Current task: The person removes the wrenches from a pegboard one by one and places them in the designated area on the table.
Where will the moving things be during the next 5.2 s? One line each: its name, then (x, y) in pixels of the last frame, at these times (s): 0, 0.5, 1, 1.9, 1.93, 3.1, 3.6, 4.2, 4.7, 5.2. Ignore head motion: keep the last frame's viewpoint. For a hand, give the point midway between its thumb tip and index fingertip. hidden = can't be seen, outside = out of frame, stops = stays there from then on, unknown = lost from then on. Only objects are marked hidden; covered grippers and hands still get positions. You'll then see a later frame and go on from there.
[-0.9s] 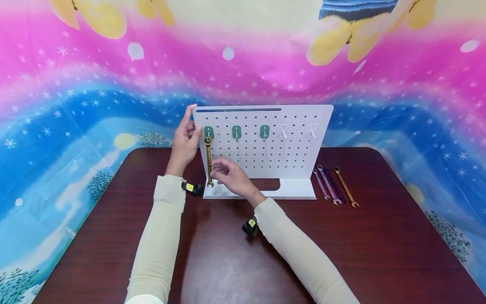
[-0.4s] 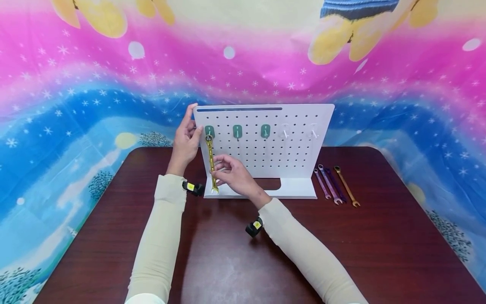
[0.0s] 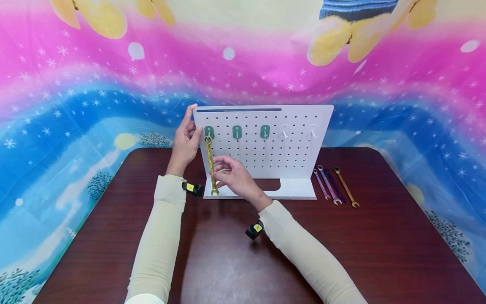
gold combination wrench: (211, 165) (211, 165) (214, 163) (239, 168) (240, 168) (298, 183) (331, 183) (359, 185) (363, 190) (358, 187)
right hand: (212, 168) (212, 168) (215, 166) (241, 172) (242, 172) (300, 187) (333, 185) (361, 187) (366, 190) (362, 188)

